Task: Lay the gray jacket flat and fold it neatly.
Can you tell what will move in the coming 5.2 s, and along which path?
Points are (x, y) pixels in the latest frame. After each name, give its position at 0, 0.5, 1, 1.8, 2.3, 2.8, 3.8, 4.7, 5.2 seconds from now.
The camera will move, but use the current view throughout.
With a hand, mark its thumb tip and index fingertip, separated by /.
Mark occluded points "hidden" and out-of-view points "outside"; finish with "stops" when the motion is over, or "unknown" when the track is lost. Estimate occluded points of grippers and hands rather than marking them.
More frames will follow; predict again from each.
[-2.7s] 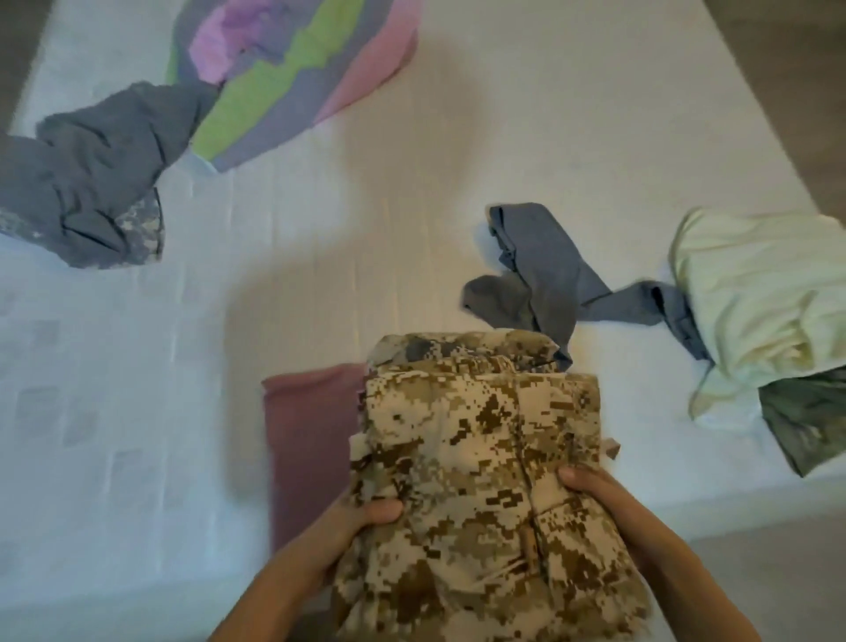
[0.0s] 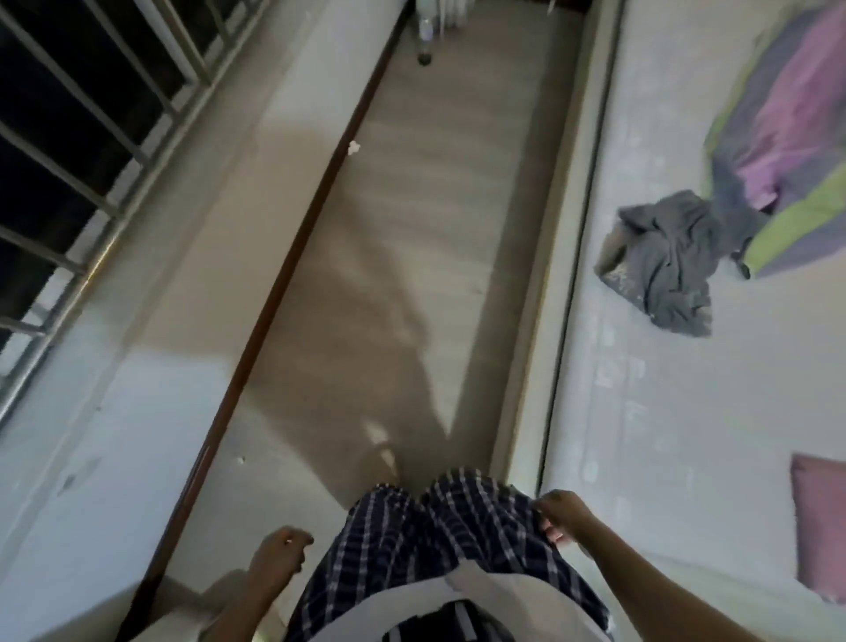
gray top with camouflage sleeves: (668, 258) (668, 258) (668, 258) (668, 258) (668, 259) (750, 227) outside outside outside
left hand: (304, 538)/(313, 550) (357, 301)/(360, 310) (450, 136)/(450, 140) (675, 217)/(683, 220) (691, 259)/(691, 259) (760, 226)/(806, 244) outside outside outside
right hand: (541, 510)/(545, 527) (524, 390)/(518, 406) (566, 261)/(559, 259) (667, 292)/(660, 308) (669, 304)/(672, 308) (752, 240)/(754, 223) outside outside outside

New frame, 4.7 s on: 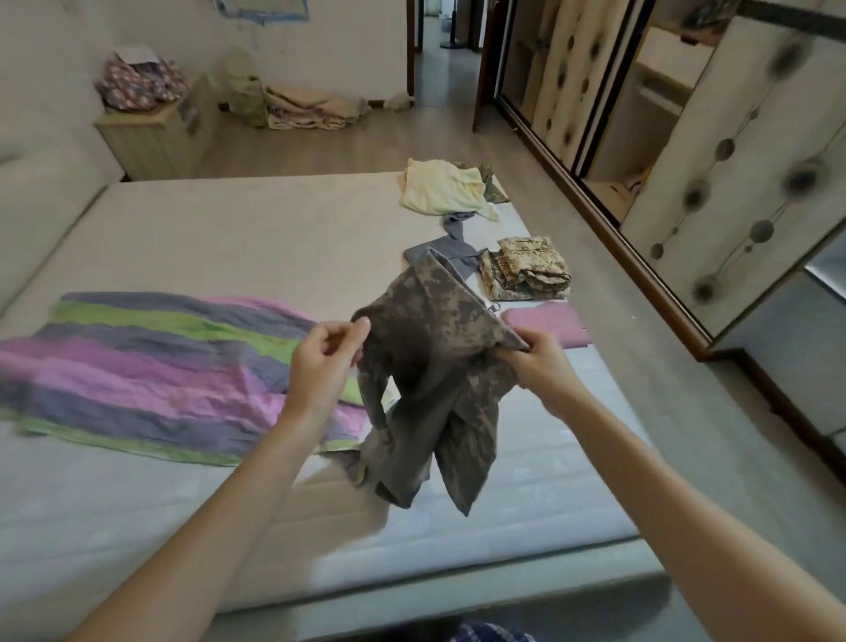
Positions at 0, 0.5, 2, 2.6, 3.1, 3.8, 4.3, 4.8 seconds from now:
gray top with camouflage sleeves: (430, 377) (472, 398) (408, 402) (411, 445) (427, 447) (420, 445) (432, 429) (430, 435)
left hand: (366, 318)/(358, 327) (409, 319)/(415, 312) (343, 492)/(351, 494) (404, 558)/(405, 532) (418, 547)/(417, 529) (443, 484)/(428, 472) (505, 444)/(494, 448) (478, 452)/(477, 443)
right hand: (493, 350)/(485, 349) (520, 298)/(524, 266) (487, 476)/(496, 477) (523, 491)/(530, 504) (561, 475)/(572, 471) (518, 526)/(529, 535) (530, 526)/(521, 523) (538, 517)/(533, 516)

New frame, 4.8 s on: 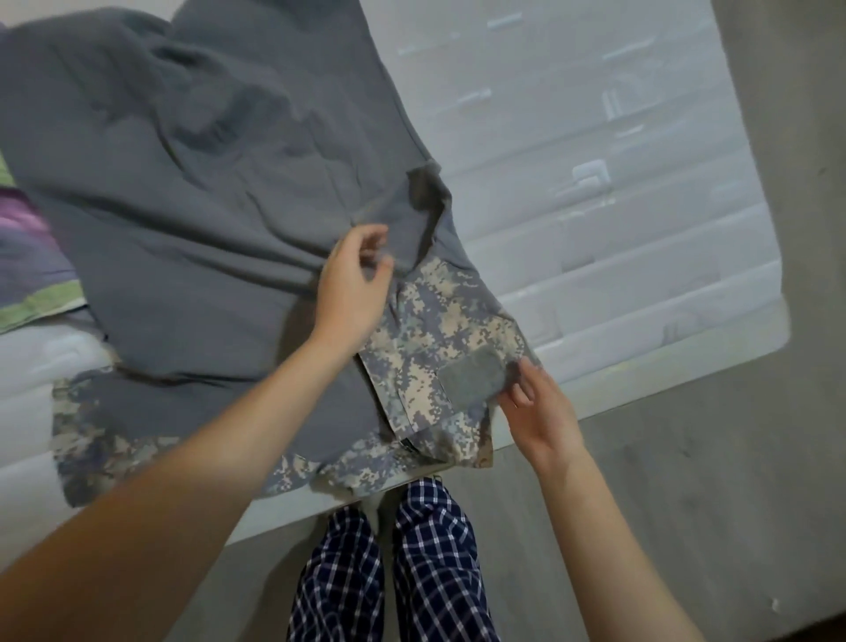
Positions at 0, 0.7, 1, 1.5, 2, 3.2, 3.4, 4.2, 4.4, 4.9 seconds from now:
gray top with camouflage sleeves: (264, 238) (274, 251) (292, 259) (286, 265) (251, 277) (281, 267) (286, 269) (291, 262) (291, 266) (301, 270)
left hand: (385, 257)/(384, 233) (334, 436)/(342, 460) (304, 489)/(302, 500) (112, 450)/(104, 467) (194, 512)/(164, 486) (228, 404)/(213, 388) (187, 404)/(187, 391) (251, 498)/(241, 498) (245, 508)/(230, 500) (275, 519)/(324, 455)
right hand: (517, 359)/(508, 354) (494, 348)/(505, 359) (511, 402)/(525, 396) (378, 427)/(375, 381) (369, 431)/(373, 383) (327, 426)/(347, 409) (316, 434)/(331, 440) (505, 401)/(529, 381) (495, 404)/(513, 400) (503, 447)/(431, 412)

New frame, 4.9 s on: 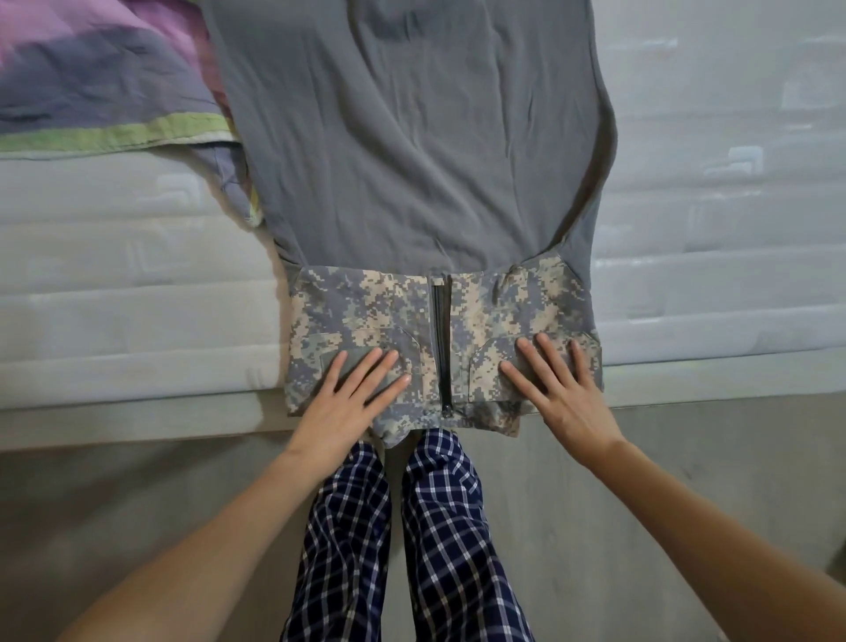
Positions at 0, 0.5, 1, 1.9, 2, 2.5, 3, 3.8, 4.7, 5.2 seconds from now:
gray top with camouflage sleeves: (426, 179) (421, 182) (412, 109) (413, 163) (414, 178) (410, 139) (411, 149) (417, 169) (440, 175) (436, 181)
left hand: (330, 418)/(401, 367) (360, 420)/(403, 380) (343, 236)/(344, 247) (266, 330)/(268, 333) (272, 354)/(263, 347) (255, 255)/(263, 244) (295, 320)/(298, 307) (264, 368)/(300, 308) (280, 108)/(277, 110) (268, 167)/(258, 182)
right hand: (567, 409)/(512, 356) (556, 396)/(520, 356) (573, 245)/(570, 238) (573, 312)/(572, 310) (556, 342)/(559, 334) (584, 253)/(563, 238) (556, 310)/(544, 306) (555, 361)/(544, 318) (588, 123)/(610, 132) (596, 160)/(607, 175)

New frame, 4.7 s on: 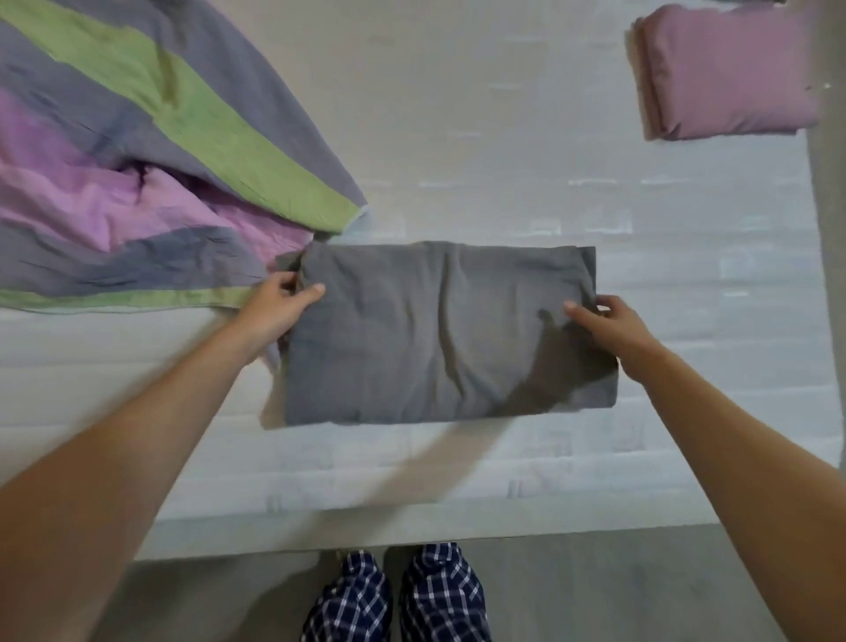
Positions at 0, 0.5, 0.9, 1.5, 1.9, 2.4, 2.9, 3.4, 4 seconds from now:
gray top with camouflage sleeves: (447, 334) (443, 335) (446, 335) (509, 337) (511, 341) (448, 364) (519, 363) (510, 359) (509, 356)
left hand: (321, 285)/(317, 281) (305, 324)/(295, 332) (339, 354)/(309, 317) (468, 365)/(463, 323) (391, 354)/(347, 342) (321, 373)/(323, 363) (518, 399)/(513, 353) (483, 377)/(477, 334) (450, 366)/(456, 344)
right hand: (565, 300)/(583, 300) (574, 322)/(584, 331) (560, 323)/(589, 322) (498, 347)/(509, 302) (512, 355)/(530, 314) (405, 386)/(419, 350) (561, 335)/(564, 336) (574, 319)/(577, 321) (559, 349)/(597, 341)

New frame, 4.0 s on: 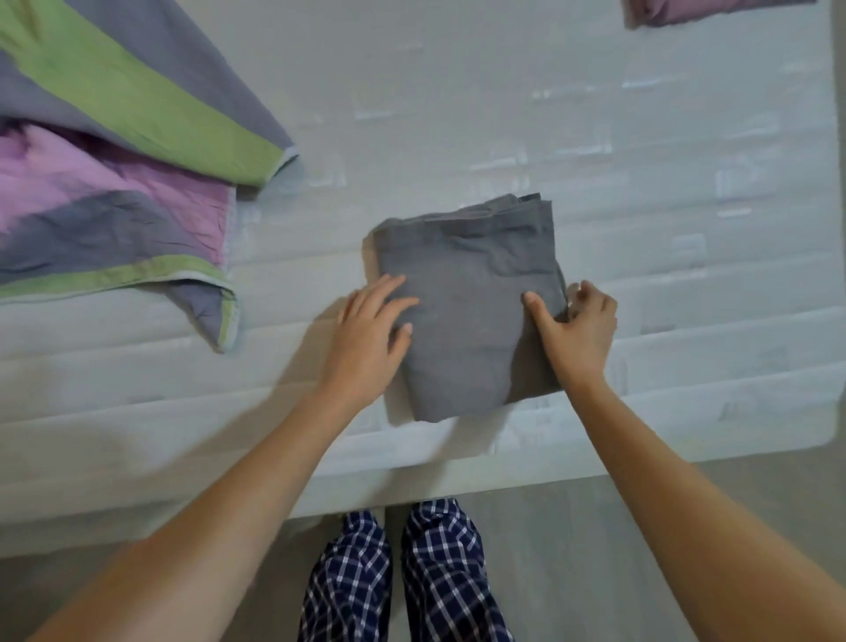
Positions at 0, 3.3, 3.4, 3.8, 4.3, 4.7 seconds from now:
gray top with camouflage sleeves: (473, 307) hidden hidden outside outside outside
left hand: (406, 325)/(412, 299) outside outside outside outside outside/(714, 17)

